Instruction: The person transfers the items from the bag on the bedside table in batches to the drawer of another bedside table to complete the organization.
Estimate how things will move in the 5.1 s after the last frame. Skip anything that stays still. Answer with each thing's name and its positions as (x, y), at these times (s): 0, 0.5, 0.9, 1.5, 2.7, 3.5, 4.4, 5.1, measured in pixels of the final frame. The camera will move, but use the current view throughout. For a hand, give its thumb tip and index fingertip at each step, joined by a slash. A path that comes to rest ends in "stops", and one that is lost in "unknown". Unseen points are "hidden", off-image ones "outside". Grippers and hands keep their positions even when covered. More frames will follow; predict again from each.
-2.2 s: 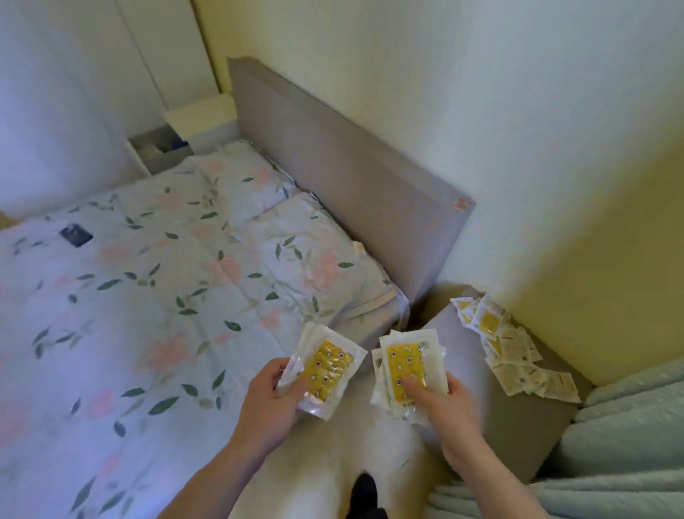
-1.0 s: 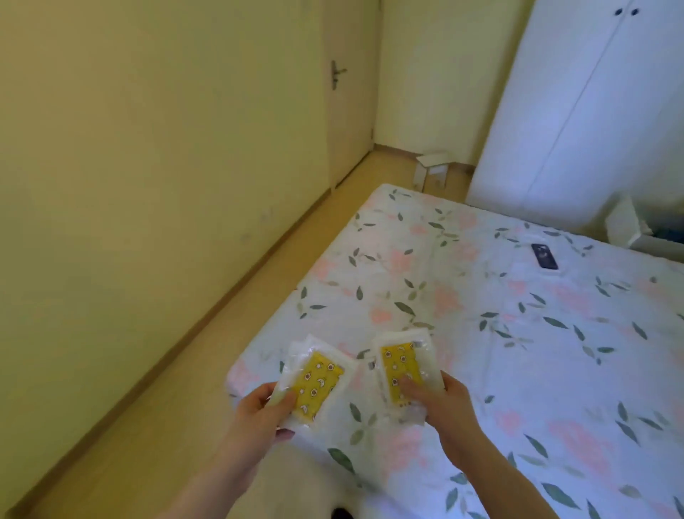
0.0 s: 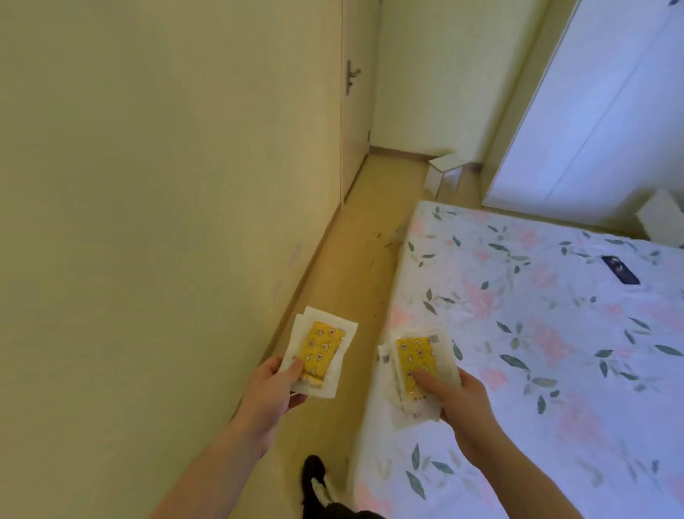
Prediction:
small stack of yellow patterned packets: (320, 352) (325, 221) (356, 170) (426, 110) (465, 68) (543, 66) (677, 93) outside
thick stack of yellow patterned packets: (418, 371) (395, 239) (417, 182) (466, 132) (481, 79) (567, 70) outside outside
left hand: (300, 361)/(309, 360) (309, 224)/(315, 223) (342, 171)/(348, 172) (417, 109)/(420, 111) (457, 66)/(460, 68) (537, 63)/(541, 66) (669, 89)/(668, 95) outside
right hand: (416, 373)/(414, 367) (393, 237)/(394, 238) (415, 182)/(416, 183) (465, 130)/(466, 133) (479, 76)/(481, 82) (566, 67)/(568, 72) outside outside

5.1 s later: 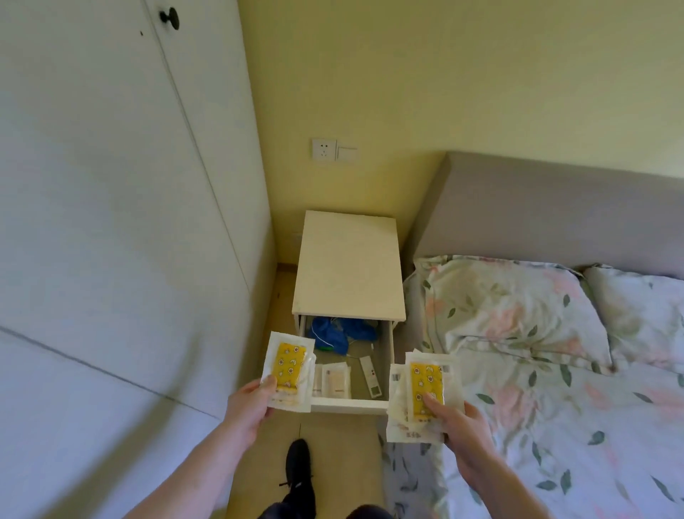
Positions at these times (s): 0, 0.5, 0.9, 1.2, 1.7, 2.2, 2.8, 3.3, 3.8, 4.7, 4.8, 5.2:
small stack of yellow patterned packets: (289, 370) (308, 346) (319, 347) (320, 358) (320, 369) (326, 368) (321, 371) (320, 370) (322, 366) (317, 362) stops
thick stack of yellow patterned packets: (424, 395) (393, 360) (369, 349) (358, 357) (360, 363) (361, 366) (345, 370) (338, 378) stops
left hand: (277, 378)/(277, 381) (298, 355)/(299, 357) (308, 353)/(306, 349) (309, 365)/(306, 358) (306, 374)/(306, 371) (318, 371)/(322, 355) (316, 376)/(314, 357) (311, 377)/(310, 352) (316, 374)/(318, 353) (328, 383)/(330, 368) stops
right hand: (421, 398)/(424, 396) (389, 361)/(394, 362) (366, 351)/(370, 350) (355, 358)/(359, 357) (357, 363)/(360, 361) (358, 366)/(362, 364) (344, 372)/(348, 369) (353, 383)/(346, 379) (350, 385)/(354, 380) (344, 390)/(352, 395) stops

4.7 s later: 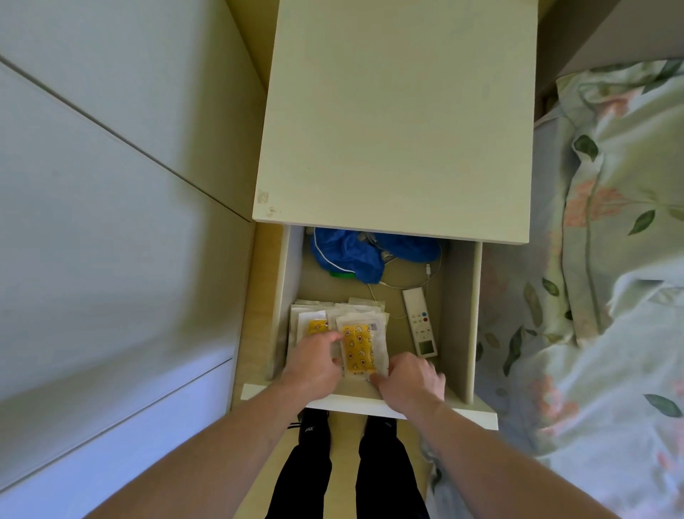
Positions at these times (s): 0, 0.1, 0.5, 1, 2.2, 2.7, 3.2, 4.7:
thick stack of yellow patterned packets: (360, 347) (358, 346) (354, 344) (345, 343) hidden hidden hidden hidden
right hand: (369, 369)/(383, 374) (367, 369)/(382, 373) (376, 370)/(384, 378) (386, 375)/(379, 375) unknown

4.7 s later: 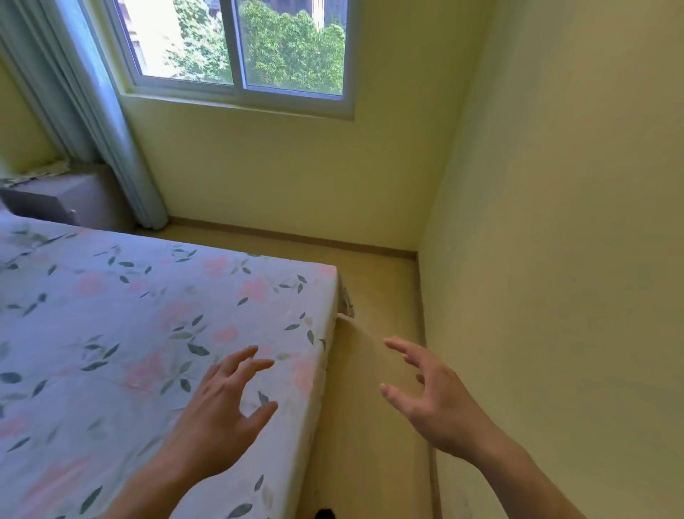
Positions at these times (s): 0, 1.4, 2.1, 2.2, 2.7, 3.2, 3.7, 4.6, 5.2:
left hand: (279, 400)/(273, 359) (320, 144)/(313, 136) (304, 106)/(295, 100) (298, 106)/(289, 101) (238, 105)/(228, 100) (176, 86)/(167, 81) (116, 90)/(108, 86) (32, 108)/(25, 107) (15, 134)/(10, 134)
right hand: (380, 385)/(383, 337) (358, 130)/(351, 119) (319, 98)/(311, 90) (312, 96)/(304, 88) (250, 92)/(239, 84) (191, 85)/(181, 77) (131, 86)/(121, 79) (57, 100)/(49, 98) (37, 129)/(34, 131)

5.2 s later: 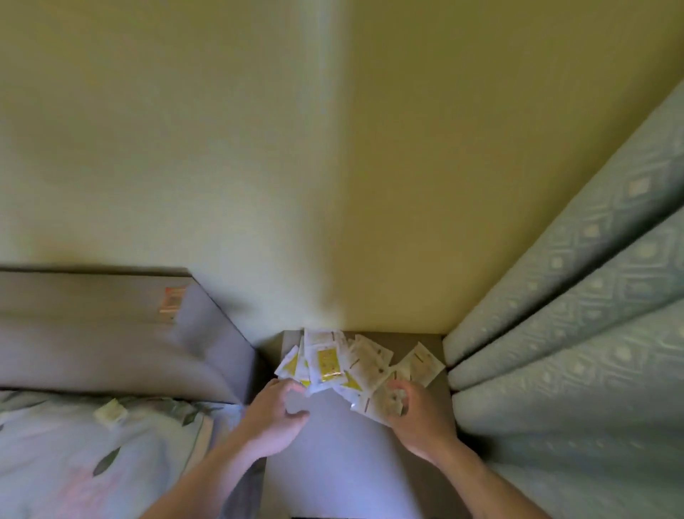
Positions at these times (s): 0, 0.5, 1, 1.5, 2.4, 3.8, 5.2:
bunch of white packets with yellow front: (327, 362) (328, 363) (330, 366) (334, 370) (341, 374) (348, 374) (355, 394)
bunch of white packets with beige printed backs: (366, 368) (362, 362) (364, 372) (368, 368) (387, 418) (389, 441) (402, 472)
left hand: (309, 413)/(308, 394) (323, 359)/(305, 345) (326, 360)/(314, 344) (326, 364)/(318, 343) (338, 379)/(326, 367) (338, 365)/(335, 363) (357, 386)/(348, 380)
right hand: (389, 411)/(388, 388) (361, 365)/(371, 346) (371, 373)/(370, 360) (360, 369)/(372, 343) (386, 419)/(387, 401) (384, 441)/(383, 439) (396, 473)/(402, 466)

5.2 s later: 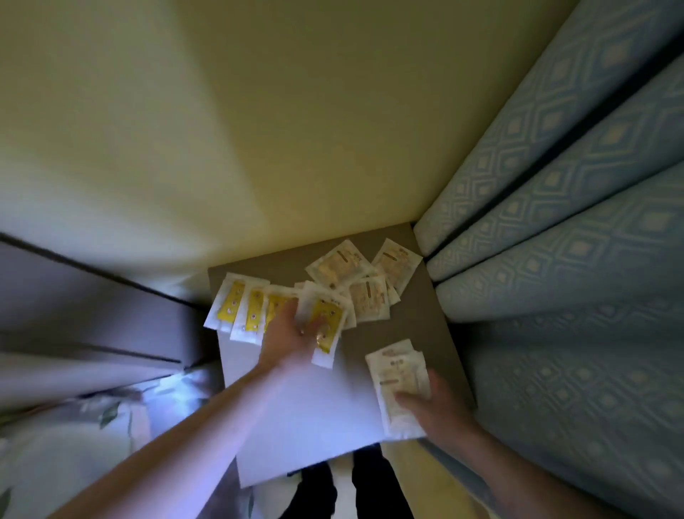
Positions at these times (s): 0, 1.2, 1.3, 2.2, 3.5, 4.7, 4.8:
bunch of white packets with beige printed backs: (400, 390) outside outside hidden hidden hidden hidden
right hand: (396, 400)/(399, 386) outside outside unknown

